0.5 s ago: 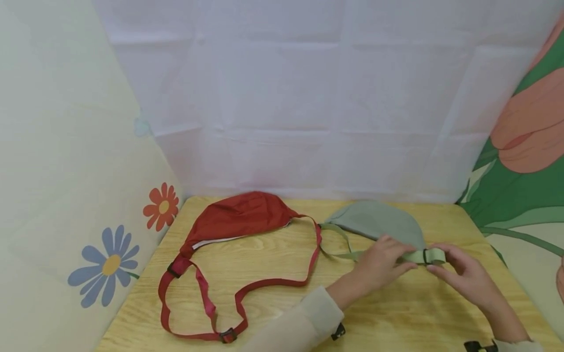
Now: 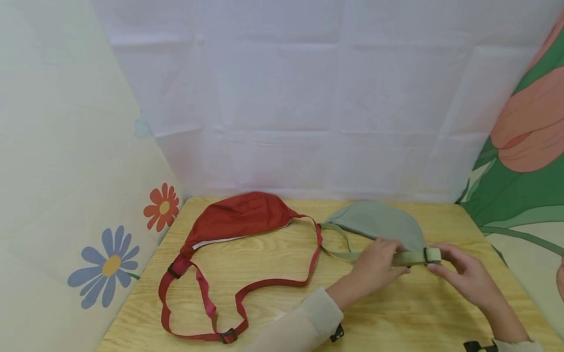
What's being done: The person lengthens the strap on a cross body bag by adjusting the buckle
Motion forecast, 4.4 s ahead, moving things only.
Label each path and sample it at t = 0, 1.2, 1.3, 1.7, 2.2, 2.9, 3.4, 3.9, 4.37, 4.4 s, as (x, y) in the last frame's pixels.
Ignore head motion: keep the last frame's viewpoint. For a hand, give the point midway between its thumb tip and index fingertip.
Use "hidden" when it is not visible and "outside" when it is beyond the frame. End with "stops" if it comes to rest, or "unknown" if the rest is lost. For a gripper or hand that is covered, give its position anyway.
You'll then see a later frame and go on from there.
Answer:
left hand: (388, 258) (389, 254) (384, 253) (385, 255) (396, 259) (376, 254) (378, 250) (385, 251) (380, 250) (378, 251)

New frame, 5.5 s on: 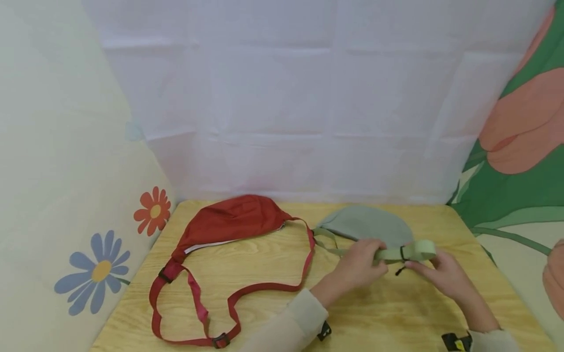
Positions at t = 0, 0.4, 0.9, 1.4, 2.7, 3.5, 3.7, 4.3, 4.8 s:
left hand: (367, 254) (377, 252) (373, 253) (373, 250) (380, 252) (371, 250) (369, 249) (370, 252) (365, 252)
right hand: (386, 253) (382, 253) (381, 251) (386, 251) (388, 244) (400, 243) (404, 245) (376, 251) (380, 253)

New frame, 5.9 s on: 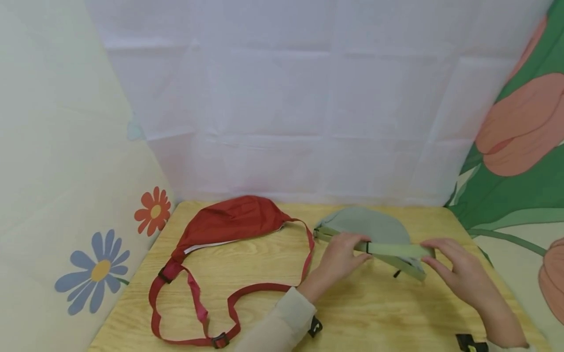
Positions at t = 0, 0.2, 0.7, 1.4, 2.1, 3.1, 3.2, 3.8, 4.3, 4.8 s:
right hand: (400, 252) (398, 252) (364, 251) (362, 250) (367, 266) (376, 266) (385, 259) (384, 265) (380, 270) (380, 273)

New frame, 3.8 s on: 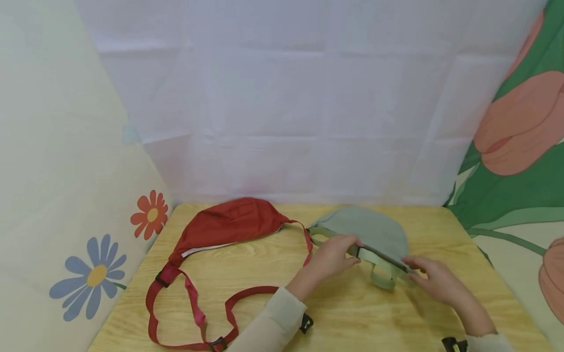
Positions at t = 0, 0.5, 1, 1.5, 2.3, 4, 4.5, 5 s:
light green cross body bag: (366, 227) (366, 228) (365, 228) (366, 226) (368, 225) (381, 227) stops
left hand: (342, 252) (344, 250) (343, 249) (343, 248) (343, 240) (319, 240) (314, 237) (321, 235)
right hand: (383, 266) (379, 271) (379, 274) (385, 259) (398, 243) unknown

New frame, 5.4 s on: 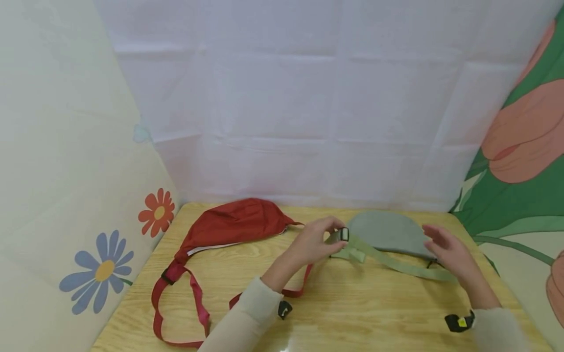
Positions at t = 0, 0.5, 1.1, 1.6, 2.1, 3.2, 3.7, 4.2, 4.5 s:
left hand: (327, 236) (329, 236) (329, 235) (328, 237) (327, 243) (326, 255) (322, 257) (324, 265) (326, 270)
right hand: (404, 231) (360, 250) (354, 262) (369, 254) (377, 250) (397, 255) (402, 256) (399, 265) (394, 272)

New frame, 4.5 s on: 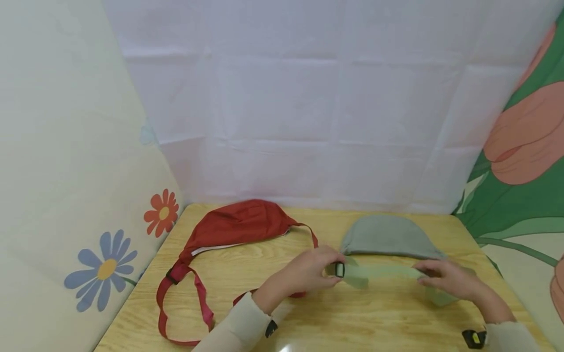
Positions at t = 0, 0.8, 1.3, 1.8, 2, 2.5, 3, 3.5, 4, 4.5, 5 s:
left hand: (325, 270) (324, 287) (323, 302) (324, 308) (323, 308) (319, 305) (321, 301) (325, 295) (325, 300) (323, 312) (316, 314)
right hand: (393, 273) (387, 282) (377, 274) (357, 254) (350, 248) (338, 243) (331, 245) (329, 240) (329, 234) (327, 231) (325, 233)

